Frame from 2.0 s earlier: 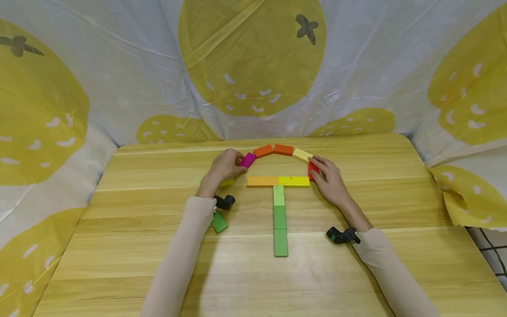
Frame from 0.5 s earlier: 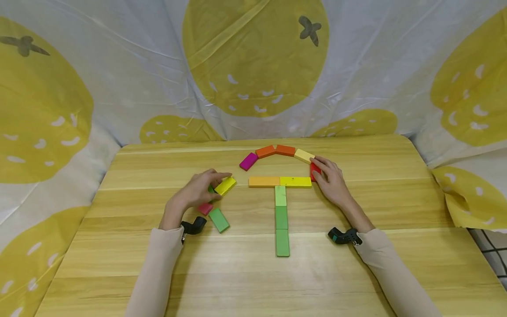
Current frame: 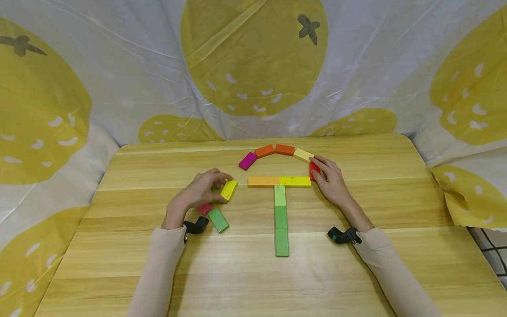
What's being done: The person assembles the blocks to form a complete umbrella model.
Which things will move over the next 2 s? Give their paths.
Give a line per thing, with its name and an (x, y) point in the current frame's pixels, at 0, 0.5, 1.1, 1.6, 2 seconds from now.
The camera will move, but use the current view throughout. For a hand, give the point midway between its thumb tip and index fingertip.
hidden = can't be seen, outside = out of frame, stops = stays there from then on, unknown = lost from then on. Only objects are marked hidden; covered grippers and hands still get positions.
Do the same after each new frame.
short yellow block: (229, 189) (240, 180) (241, 177) (241, 176) hidden
left hand: (224, 191) (236, 182) (238, 179) (238, 178) unknown

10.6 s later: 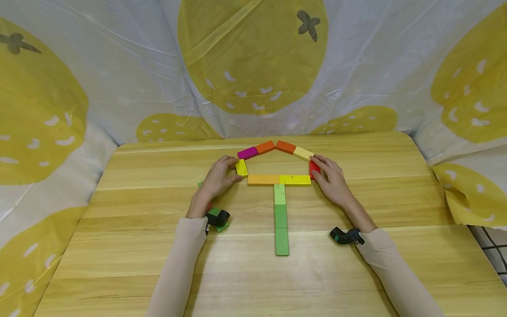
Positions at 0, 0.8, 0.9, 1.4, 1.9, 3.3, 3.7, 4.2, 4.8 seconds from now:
left hand: (235, 169) (235, 167) (235, 166) (240, 164) (241, 165) (237, 167) (236, 167) (235, 165) (223, 189)

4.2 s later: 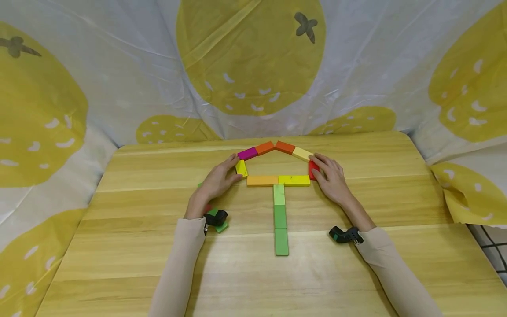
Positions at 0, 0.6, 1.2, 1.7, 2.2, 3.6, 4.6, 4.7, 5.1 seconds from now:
green block: (220, 225) (220, 225) (217, 222) (220, 223) (228, 227) (268, 261) stops
left hand: (235, 166) (223, 190) (213, 218) (212, 222) (221, 227) (260, 263) stops

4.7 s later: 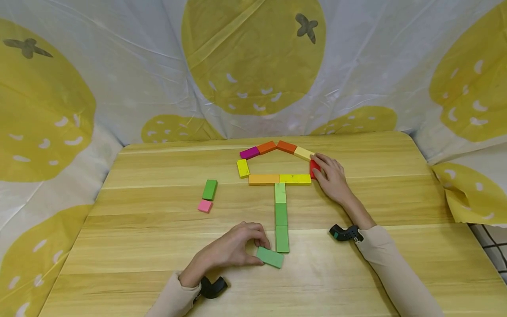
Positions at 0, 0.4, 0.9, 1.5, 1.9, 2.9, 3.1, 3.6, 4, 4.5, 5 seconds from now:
green block: (209, 189) (209, 189) (209, 189) (209, 189) (209, 189) (210, 188) (210, 188) (214, 188) (235, 218) (243, 241) (246, 242)
left hand: (261, 260) (261, 260) (262, 257) (214, 187) (199, 189) (203, 191) (204, 192) (207, 193) (228, 219) (237, 243) (239, 243)

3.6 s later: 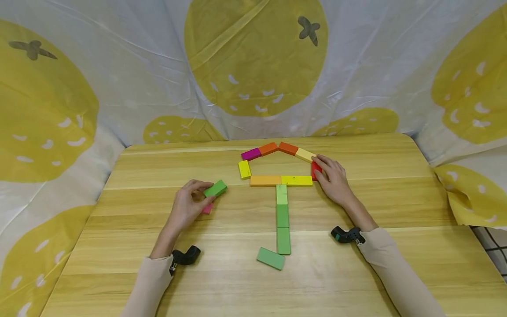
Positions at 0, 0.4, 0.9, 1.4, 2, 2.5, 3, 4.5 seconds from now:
green block: (215, 189) (236, 219) (245, 242) stops
left hand: (209, 194) (229, 220) (238, 244) (241, 244) (222, 220) (200, 210) (209, 216) unknown

